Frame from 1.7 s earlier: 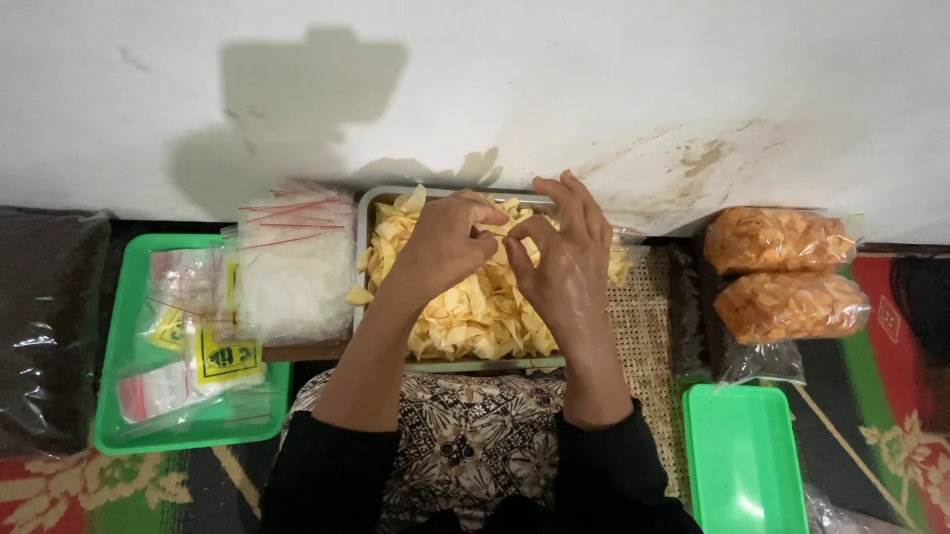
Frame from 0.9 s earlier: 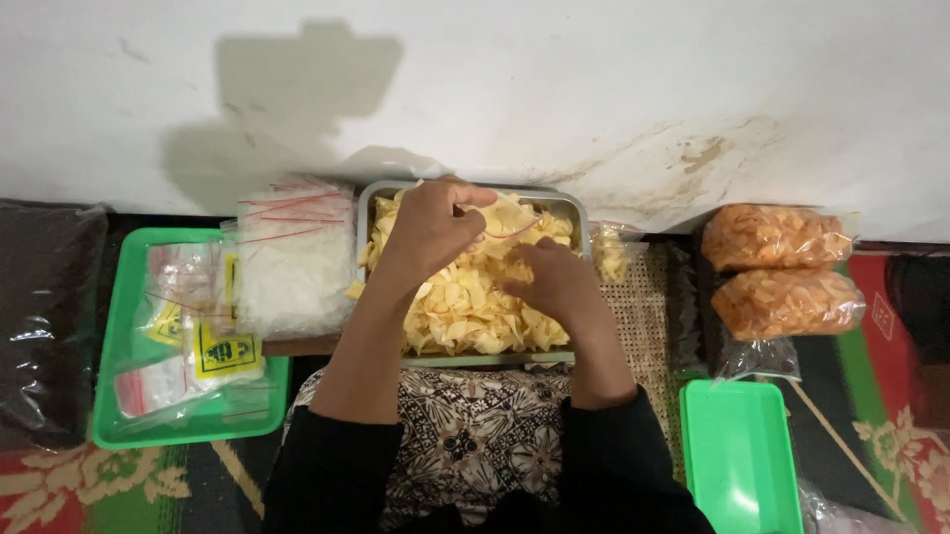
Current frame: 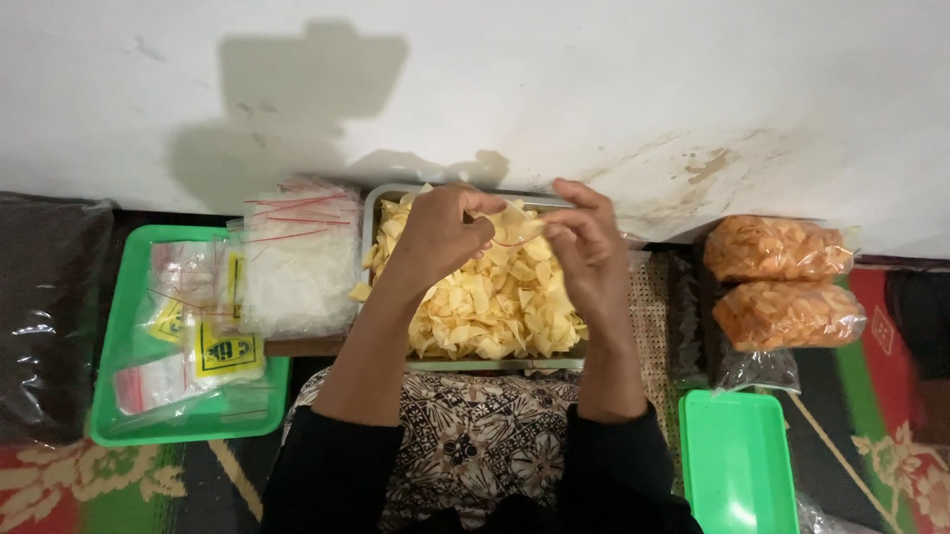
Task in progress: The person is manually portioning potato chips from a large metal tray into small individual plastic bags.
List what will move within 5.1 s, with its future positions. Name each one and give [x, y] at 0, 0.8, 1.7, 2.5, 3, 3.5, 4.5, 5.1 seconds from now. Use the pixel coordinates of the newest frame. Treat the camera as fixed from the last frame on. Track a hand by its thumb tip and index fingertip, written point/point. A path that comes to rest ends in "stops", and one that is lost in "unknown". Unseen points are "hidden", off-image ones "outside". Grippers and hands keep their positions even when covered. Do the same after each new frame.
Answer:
right hand: [552, 222]/[546, 217] [530, 273]/[529, 262] [546, 215]/[549, 210] [531, 216]/[514, 196] [526, 252]/[522, 242] [511, 269]/[514, 261] [531, 215]/[519, 206] [517, 254]/[520, 248]

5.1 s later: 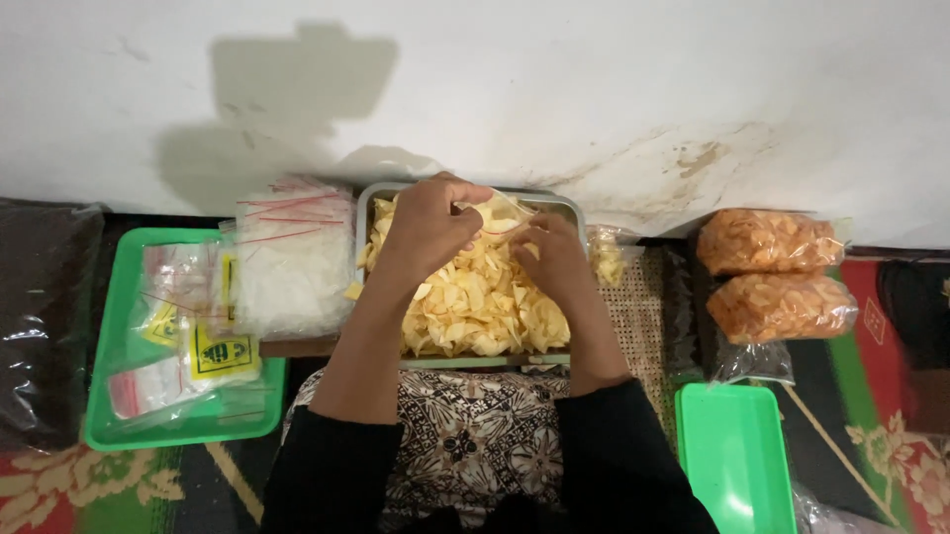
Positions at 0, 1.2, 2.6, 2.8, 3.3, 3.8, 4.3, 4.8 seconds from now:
small clear zip bag with red seal: [497, 224] [494, 225] [501, 237] [501, 236] [500, 238] [504, 248] stops
left hand: [472, 217]/[486, 196] [468, 217]/[482, 196] [484, 235]/[497, 213] [481, 234]/[496, 214] [481, 231]/[491, 214] [487, 227]/[500, 211] [490, 210]/[496, 208] [509, 246]/[511, 221]
right hand: [515, 250]/[517, 243] [516, 274]/[514, 269] [518, 237]/[522, 222] [525, 230]/[521, 218] [520, 243]/[515, 235] [539, 234]/[539, 225] [546, 232]/[549, 223] [526, 241]/[525, 231]

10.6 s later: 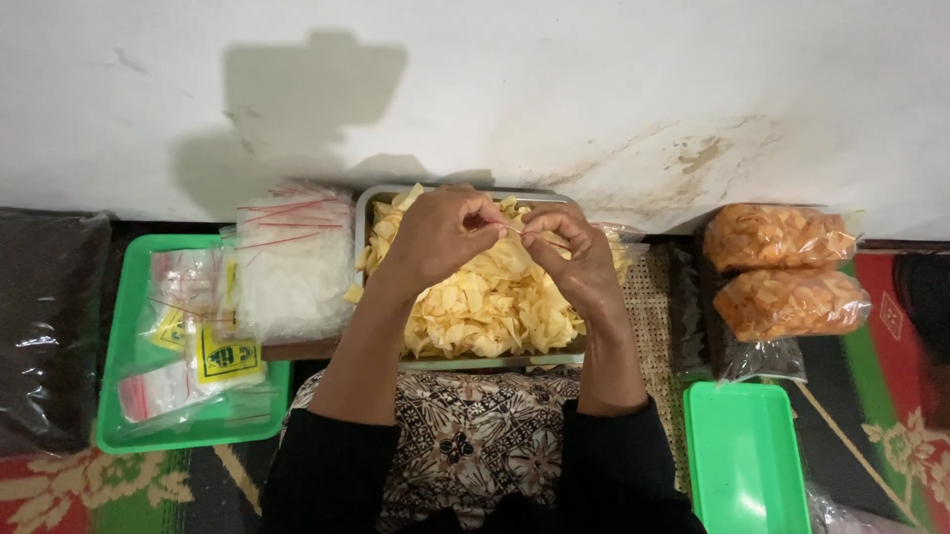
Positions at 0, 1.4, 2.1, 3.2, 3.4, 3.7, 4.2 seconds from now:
left hand: [501, 235]/[495, 230] [505, 243]/[497, 238] [507, 242]/[496, 240] [505, 237]/[492, 234] [505, 240]/[494, 237] [503, 229]/[501, 230] [495, 207]/[493, 201]
right hand: [523, 242]/[526, 235] [515, 242]/[517, 237] [516, 243]/[521, 243] [518, 243]/[524, 240] [521, 242]/[527, 241] [519, 239]/[525, 239] [514, 246]/[528, 207]

